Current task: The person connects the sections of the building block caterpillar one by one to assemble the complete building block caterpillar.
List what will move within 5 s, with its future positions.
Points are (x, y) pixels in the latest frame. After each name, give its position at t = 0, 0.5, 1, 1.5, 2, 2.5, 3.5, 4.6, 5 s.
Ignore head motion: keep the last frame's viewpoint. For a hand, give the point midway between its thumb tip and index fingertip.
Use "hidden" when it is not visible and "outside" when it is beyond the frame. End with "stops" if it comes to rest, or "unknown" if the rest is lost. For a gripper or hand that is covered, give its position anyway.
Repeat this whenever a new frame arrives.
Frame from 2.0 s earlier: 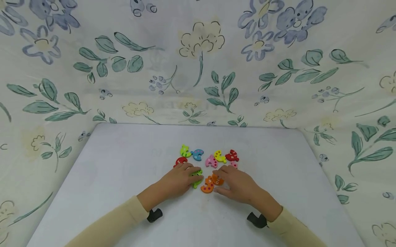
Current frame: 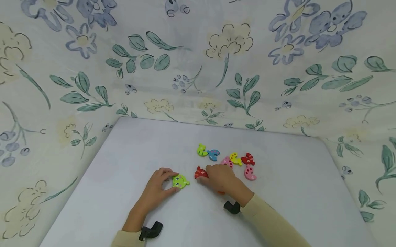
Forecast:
red caterpillar segment: (201, 174) (200, 176) (194, 180) (190, 182) (189, 181) (190, 182) (186, 184) stops
right hand: (200, 178) (195, 179) (188, 182) (184, 183) (183, 184) (188, 185) (208, 159) (213, 157) (218, 158)

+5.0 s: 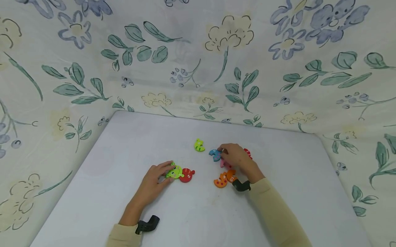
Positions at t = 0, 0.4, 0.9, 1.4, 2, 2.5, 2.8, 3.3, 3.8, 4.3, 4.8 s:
orange dotted caterpillar segment: (220, 182) (220, 182) (217, 181) (196, 178) (195, 184) (199, 184) (194, 184) (192, 184) (193, 184) (189, 185) (189, 185)
right hand: (215, 154) (217, 167) (213, 181) (189, 179) (190, 182) (194, 185) (189, 186) (188, 186) (195, 183) (212, 173) (219, 171)

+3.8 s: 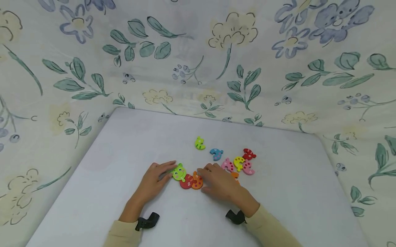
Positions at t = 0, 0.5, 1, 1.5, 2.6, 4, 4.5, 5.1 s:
green caterpillar head block: (179, 172) (179, 172) (179, 173) (179, 172) (179, 173) (179, 164) stops
red caterpillar segment: (186, 182) (186, 182) (186, 182) (186, 182) (186, 182) (178, 176) stops
orange dotted caterpillar segment: (197, 181) (183, 182) stops
pink dotted caterpillar segment: (228, 165) (226, 166) (225, 167) (214, 171) (196, 170) (193, 175) stops
right hand: (196, 181) (213, 171) (220, 169) (211, 174) (191, 173) (188, 176) (192, 163) (193, 152)

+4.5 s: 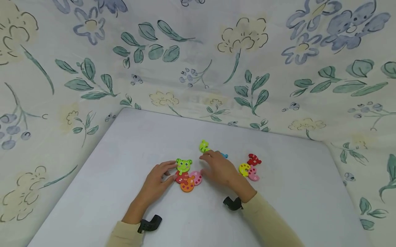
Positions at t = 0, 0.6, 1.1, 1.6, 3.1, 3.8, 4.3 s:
lime green caterpillar segment: (204, 147) (203, 150) (201, 165) (209, 172) (204, 173) stops
right hand: (196, 166) (198, 155) (202, 167) (210, 177) (201, 176) (231, 185) (229, 186)

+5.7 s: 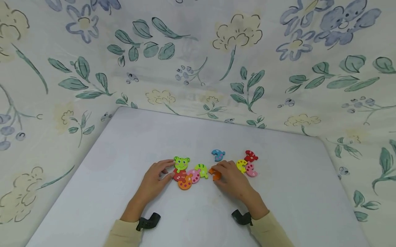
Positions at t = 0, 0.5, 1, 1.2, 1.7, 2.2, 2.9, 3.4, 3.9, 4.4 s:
blue caterpillar segment: (218, 155) (218, 155) (218, 155) (218, 155) (218, 155) (215, 161) (208, 177) stops
orange caterpillar tail block: (215, 174) (220, 172) (218, 175) (221, 169) hidden hidden (229, 165) stops
yellow dotted caterpillar segment: (241, 165) (241, 165) (241, 165) (241, 165) (241, 165) (241, 165) (241, 165) (241, 165) (241, 165) (251, 167)
right hand: (209, 176) (213, 174) (212, 176) (217, 171) (216, 157) (209, 163) (203, 179) (204, 181) (219, 186) (245, 170)

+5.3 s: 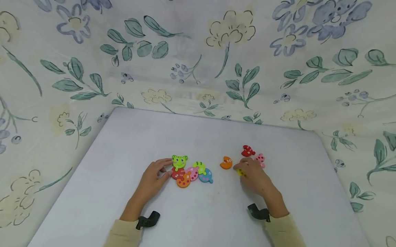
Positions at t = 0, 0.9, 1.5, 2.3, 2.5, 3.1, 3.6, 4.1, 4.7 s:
pink dotted caterpillar segment: (260, 160) (260, 160) (260, 161) (255, 175) (254, 176) (258, 166) (258, 169) stops
dark red caterpillar segment: (248, 151) (248, 151) (248, 151) (248, 151) (248, 151) (248, 151) (247, 152) (225, 169) (211, 183)
right hand: (234, 173) (238, 171) (255, 163) (256, 178) (255, 176) (252, 165) (241, 153) (218, 171) (205, 185)

